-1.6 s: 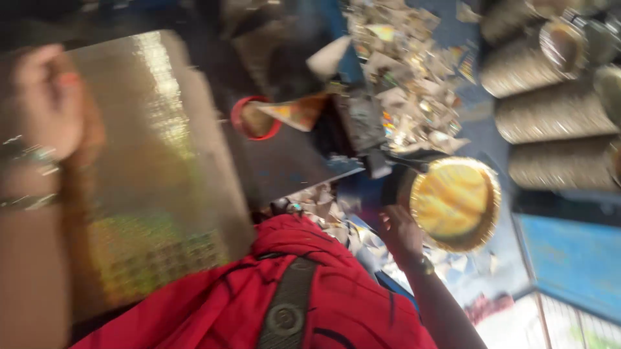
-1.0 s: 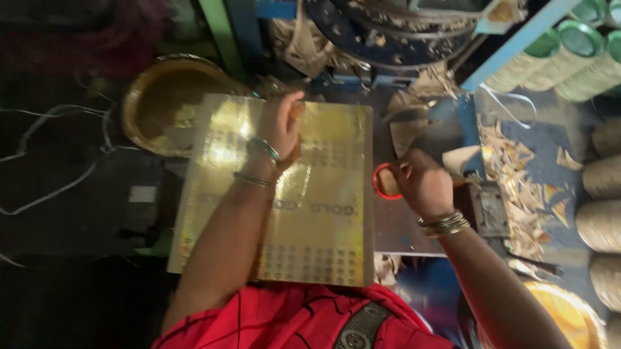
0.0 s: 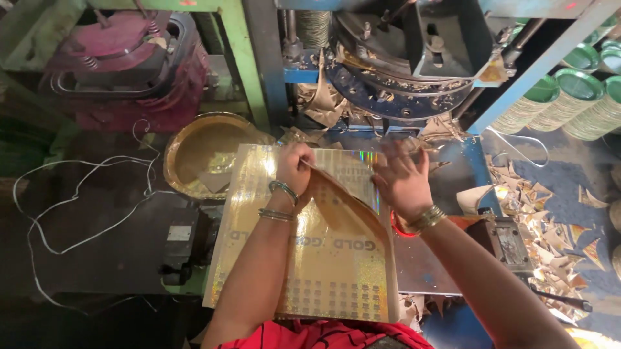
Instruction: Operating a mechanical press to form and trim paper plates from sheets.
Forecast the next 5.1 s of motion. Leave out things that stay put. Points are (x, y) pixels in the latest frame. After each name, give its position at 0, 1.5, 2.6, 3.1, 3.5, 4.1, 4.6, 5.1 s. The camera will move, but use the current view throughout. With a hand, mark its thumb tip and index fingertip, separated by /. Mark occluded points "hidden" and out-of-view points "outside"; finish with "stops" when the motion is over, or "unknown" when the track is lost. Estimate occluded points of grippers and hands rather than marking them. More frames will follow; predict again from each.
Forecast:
gold foil paper sheet: (325, 233) (324, 242) (320, 237) (316, 244) (311, 253) (316, 255) (323, 259) (324, 250)
black press control lever: (563, 300) (563, 300) (563, 300) (531, 312) hidden hidden hidden hidden
left hand: (309, 160)/(307, 159) (313, 168)/(311, 168) (307, 166)/(319, 155) (303, 171)/(314, 159) (303, 179)/(313, 163) (306, 177)/(313, 171) stops
right hand: (374, 178)/(376, 164) (370, 193)/(366, 182) (572, 297)/(564, 278) (555, 333)/(552, 318) (526, 233)/(523, 228) (548, 262)/(548, 250) (470, 137)/(492, 112) (387, 145)/(393, 122)

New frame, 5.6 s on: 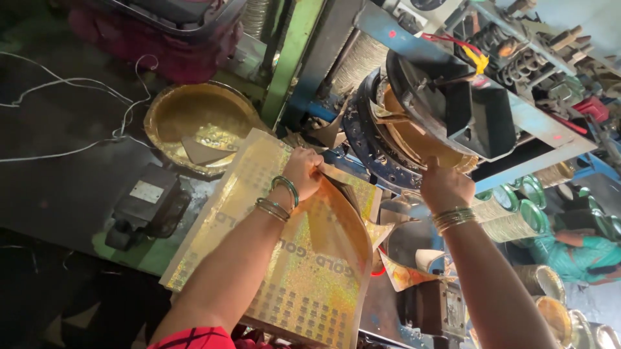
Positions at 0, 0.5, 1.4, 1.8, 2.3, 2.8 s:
gold paper plate: (425, 141) (401, 249) (401, 249) (401, 249) (401, 249) (399, 262)
gold foil paper sheet: (301, 250) (301, 244) (306, 240) (303, 242) (304, 235) (314, 238)
trimmed paper offcut: hidden hidden hidden (415, 180) (415, 180) (395, 167)
right hand: (426, 172)/(433, 162) (407, 184)/(405, 152) (393, 144)/(400, 132) (460, 192)/(476, 196) (449, 189)/(450, 181) (381, 172)/(384, 168)

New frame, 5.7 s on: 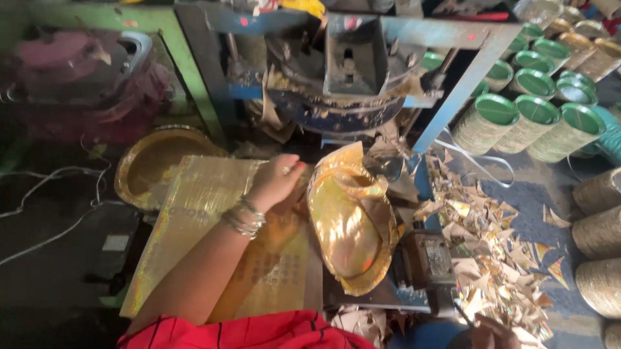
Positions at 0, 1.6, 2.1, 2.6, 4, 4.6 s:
gold paper plate: (351, 228) hidden hidden hidden outside outside
black press control lever: (464, 316) hidden hidden (498, 317) stops
trimmed paper offcut: (349, 165) (370, 310) (405, 303) (405, 303) hidden hidden
left hand: (302, 165)/(296, 159) (404, 272)/(401, 265) outside/(575, 340) outside (284, 182)/(283, 175) (277, 179)/(281, 170)

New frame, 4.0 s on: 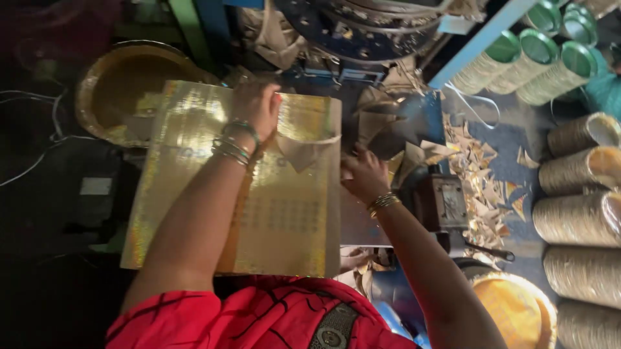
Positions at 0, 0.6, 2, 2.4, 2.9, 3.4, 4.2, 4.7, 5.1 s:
gold foil paper sheet: (262, 184) (262, 173) (268, 174) (270, 174) (270, 176) (272, 173) (276, 178) (271, 177) (268, 180)
left hand: (280, 97)/(278, 89) (271, 93)/(277, 81) (264, 90)/(270, 85) (264, 91)/(267, 83) (271, 89)/(270, 93) (268, 90)/(274, 82) (276, 93)/(276, 93) (272, 94)/(281, 80) (277, 98)/(280, 82)
right hand: (342, 181)/(342, 157) (360, 180)/(364, 160) (326, 115)/(326, 103) (328, 113)/(328, 104) (326, 117)/(329, 112) (334, 113)/(333, 102) (331, 122)/(333, 109) (456, 192)/(463, 185) (509, 253)/(520, 237)

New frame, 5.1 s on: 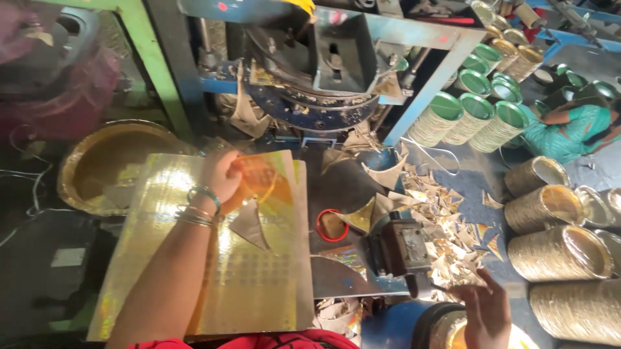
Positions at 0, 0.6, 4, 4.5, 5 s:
gold foil paper sheet: (233, 247) (234, 249) hidden hidden (326, 201)
right hand: (469, 294)/(476, 276) (459, 271)/(466, 253) (285, 157)/(287, 141) unknown

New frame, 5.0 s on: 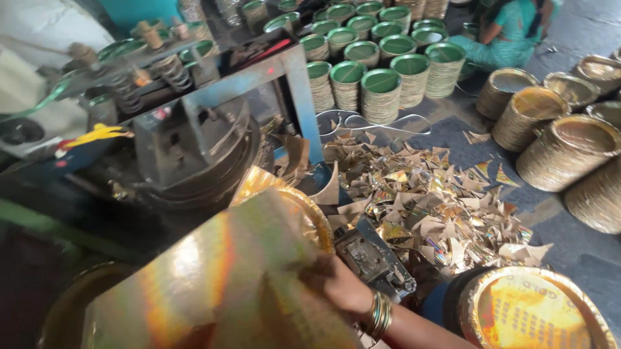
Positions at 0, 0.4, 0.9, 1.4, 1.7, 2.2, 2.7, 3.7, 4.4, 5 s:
gold paper plate: (301, 218) (301, 218) (301, 218) (301, 218) (301, 218) (301, 218) (301, 218) (251, 262) (288, 262) (372, 243)
gold foil paper sheet: (228, 286) (235, 306) (209, 216) (137, 303) (140, 325) (193, 192) (184, 185) (143, 203) (143, 203) hidden
black press control lever: hidden hidden hidden (362, 299) (362, 299) (402, 284) (420, 278) (396, 291) hidden hidden
right hand: (302, 278)/(298, 276) (318, 270)/(305, 258) (311, 257)/(311, 222) (259, 273)/(245, 247) (260, 272)/(253, 226) (354, 259)/(348, 239) (431, 265)/(421, 262) (411, 290)/(405, 284) (342, 243)/(336, 205) (444, 273)/(471, 217)

